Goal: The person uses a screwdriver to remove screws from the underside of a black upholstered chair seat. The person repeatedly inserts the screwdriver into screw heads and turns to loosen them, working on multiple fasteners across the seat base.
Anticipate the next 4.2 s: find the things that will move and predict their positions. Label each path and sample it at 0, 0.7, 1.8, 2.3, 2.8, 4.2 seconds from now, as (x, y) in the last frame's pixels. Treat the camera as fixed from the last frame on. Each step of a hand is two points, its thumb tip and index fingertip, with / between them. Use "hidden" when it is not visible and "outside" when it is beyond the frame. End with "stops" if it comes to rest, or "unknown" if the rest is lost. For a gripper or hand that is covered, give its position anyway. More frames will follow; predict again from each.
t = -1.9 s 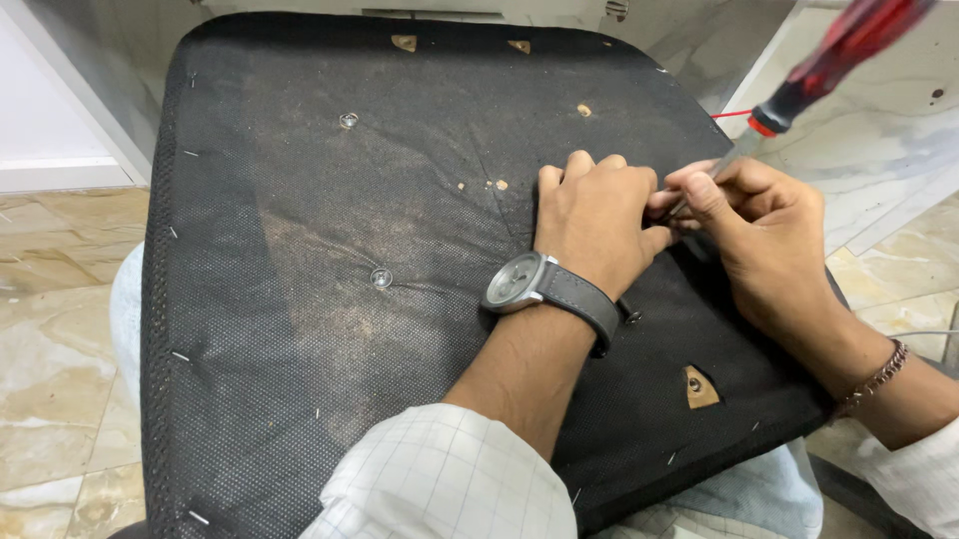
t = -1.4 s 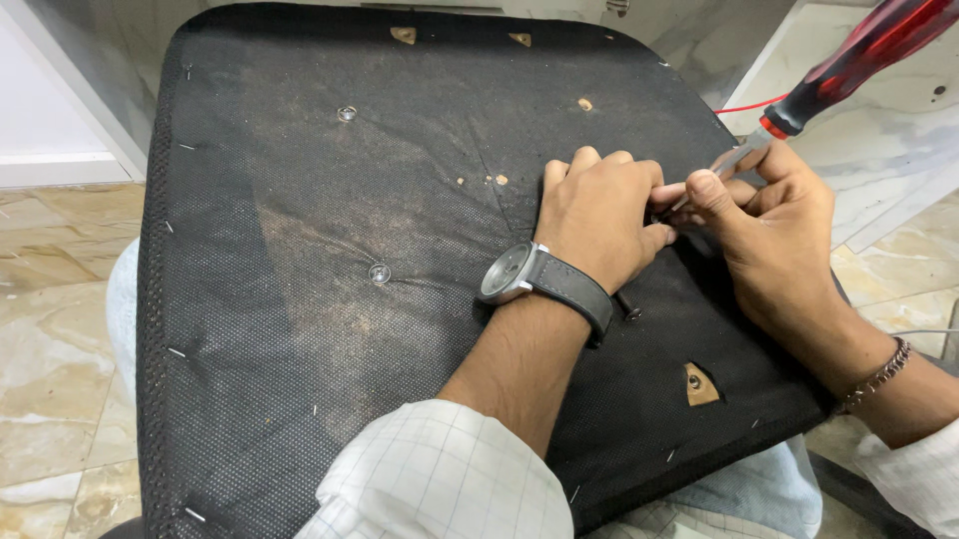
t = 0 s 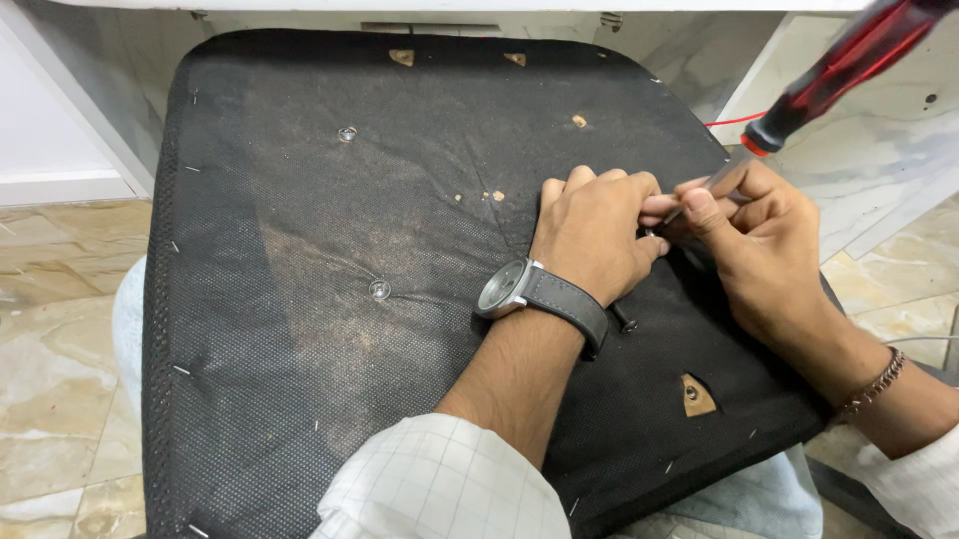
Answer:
red and black screwdriver: (773, 127) (757, 119) (732, 111) (620, 138) (675, 126) (829, 135)
right hand: (696, 197)/(691, 193) (693, 195)/(687, 194) (688, 200)/(696, 188) (697, 191)/(671, 187) (704, 213)/(685, 208) (755, 159)/(739, 178)

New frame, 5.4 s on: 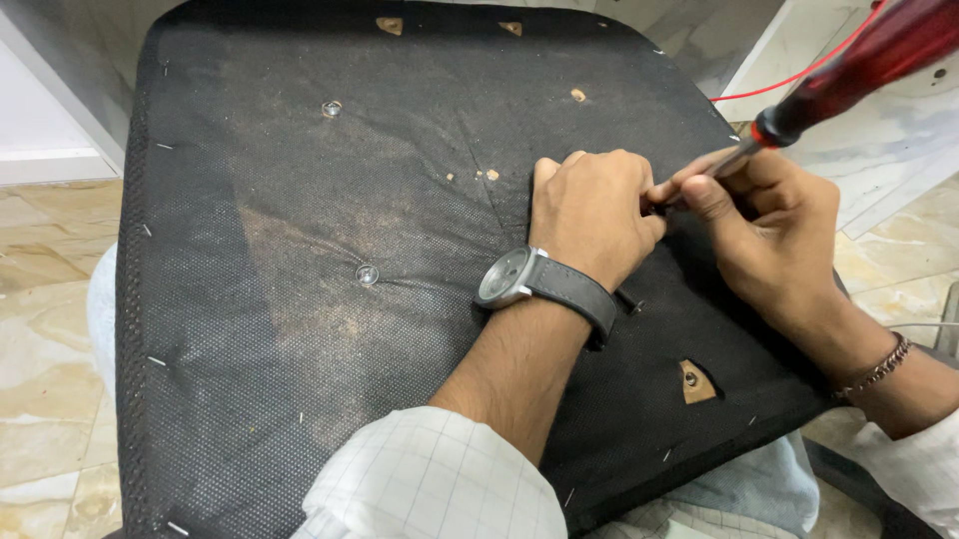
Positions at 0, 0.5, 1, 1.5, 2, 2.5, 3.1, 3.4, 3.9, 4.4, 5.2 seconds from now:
red and black screwdriver: (782, 123) (773, 122) (755, 103) (777, 102) (776, 112) (783, 100) (747, 108) (763, 113) (757, 120) (758, 127) (738, 100)
small silver screw: (659, 208) (656, 209) (655, 210) (654, 211) (654, 214) (651, 214) (611, 233) hidden hidden hidden hidden
left hand: (658, 222)/(645, 207) (653, 222)/(641, 212) (661, 221)/(643, 201) (665, 224)/(645, 203) (657, 225)/(647, 202) (666, 228)/(647, 209) (573, 161)/(562, 139) (653, 223)/(642, 211) (657, 219)/(640, 213) (668, 222)/(641, 219) (668, 218)/(647, 210)
right hand: (691, 182)/(685, 177) (685, 178)/(687, 178) (686, 172)/(681, 177) (698, 175)/(688, 164) (688, 178)/(700, 174) (709, 166)/(703, 177) (684, 176)/(682, 169) (683, 178)/(695, 171) (700, 163)/(694, 158) (708, 158)/(698, 162) (700, 160)/(684, 165)

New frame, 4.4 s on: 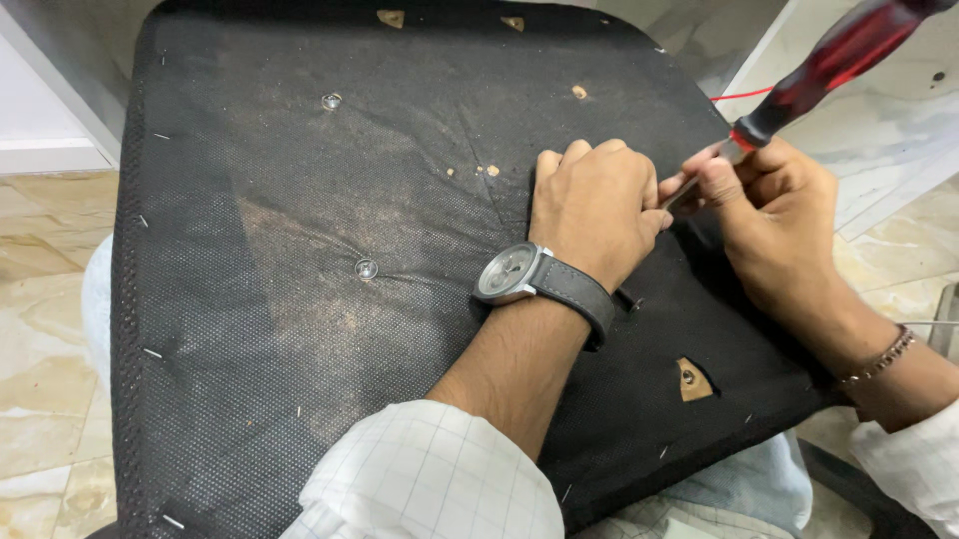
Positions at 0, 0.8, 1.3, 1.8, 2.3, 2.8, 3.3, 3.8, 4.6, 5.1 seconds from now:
red and black screwdriver: (758, 126) (739, 99) (751, 108) (771, 119) (770, 120) (772, 121) (772, 126) stops

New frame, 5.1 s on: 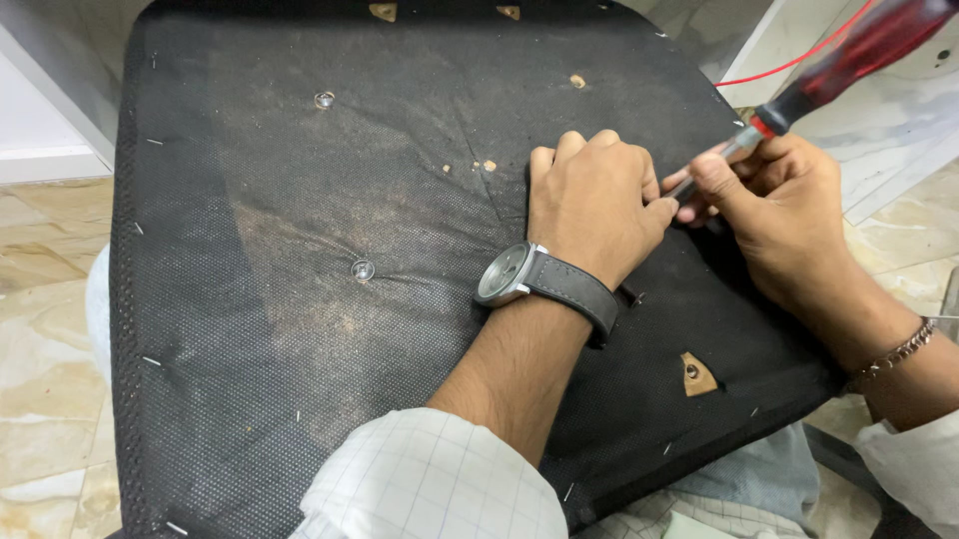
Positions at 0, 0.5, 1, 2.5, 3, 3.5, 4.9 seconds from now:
red and black screwdriver: (778, 115) (784, 114) (770, 101) (801, 138) (804, 138) (793, 118) (731, 86)
right hand: (701, 154)/(693, 165) (706, 155)/(700, 162) (707, 162)/(693, 158) (697, 174)/(706, 182) (695, 180)/(710, 195) (708, 171)/(696, 168) (696, 146)/(673, 157)

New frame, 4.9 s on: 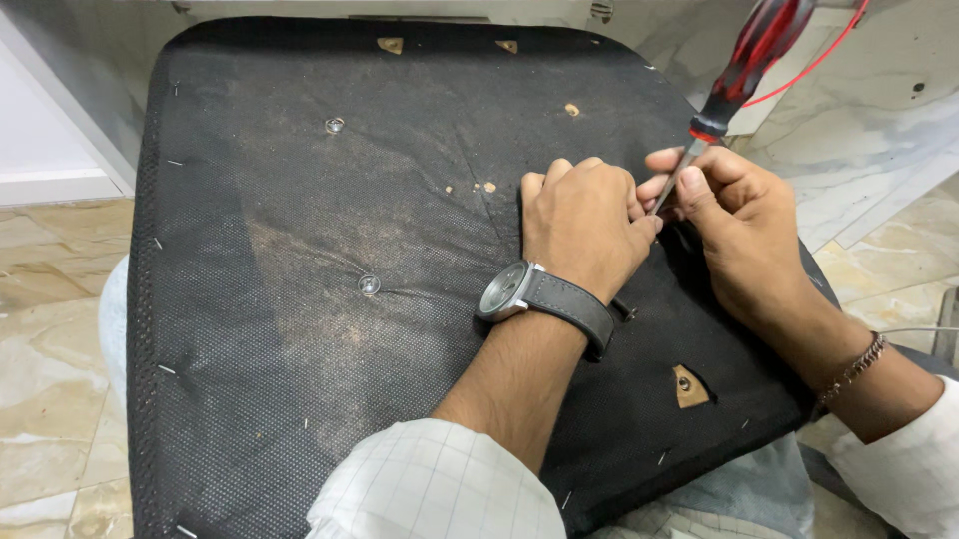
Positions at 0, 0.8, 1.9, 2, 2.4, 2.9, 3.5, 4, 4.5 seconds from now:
red and black screwdriver: (715, 117) (729, 139) (720, 120) (716, 117) (723, 130) (730, 130) (725, 128) (722, 131) (711, 124)
right hand: (683, 172)/(662, 181) (675, 179)/(678, 182) (693, 169)/(661, 164) (682, 170)/(664, 181) (670, 180)/(666, 187) (699, 170)/(660, 151) (677, 171)/(671, 178) (676, 174)/(677, 177) (681, 171)/(656, 175)

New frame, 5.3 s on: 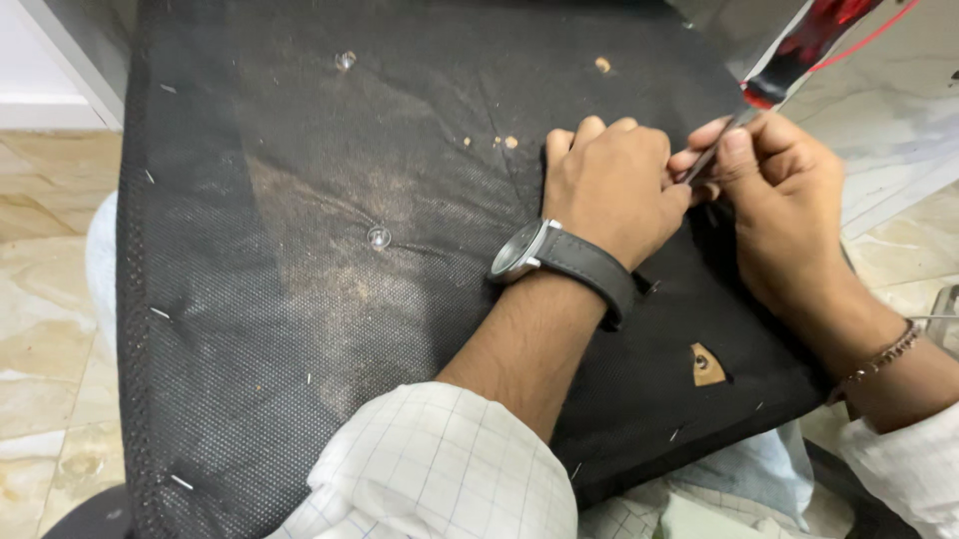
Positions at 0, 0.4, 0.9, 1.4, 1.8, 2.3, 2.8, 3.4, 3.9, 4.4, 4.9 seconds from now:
red and black screwdriver: (769, 87) (772, 95) (763, 100) (749, 103) (756, 105) (750, 93) stops
left hand: (684, 187)/(655, 187) (680, 196)/(655, 196) (677, 199)/(647, 196) (680, 199)/(652, 196) (669, 201)/(650, 197) (679, 195)/(650, 189) (675, 199)/(647, 193) (670, 197)/(647, 195) (672, 198)/(646, 194) (666, 203)/(648, 197) (665, 207)/(649, 200)
right hand: (731, 131)/(703, 140) (728, 140)/(703, 143) (721, 143)/(695, 142) (702, 150)/(714, 156) (698, 150)/(695, 151) (712, 153)/(690, 153) (708, 148)/(689, 158) (697, 153)/(695, 157) (727, 138)/(690, 145) (706, 146)/(696, 156) (711, 144)/(699, 156)

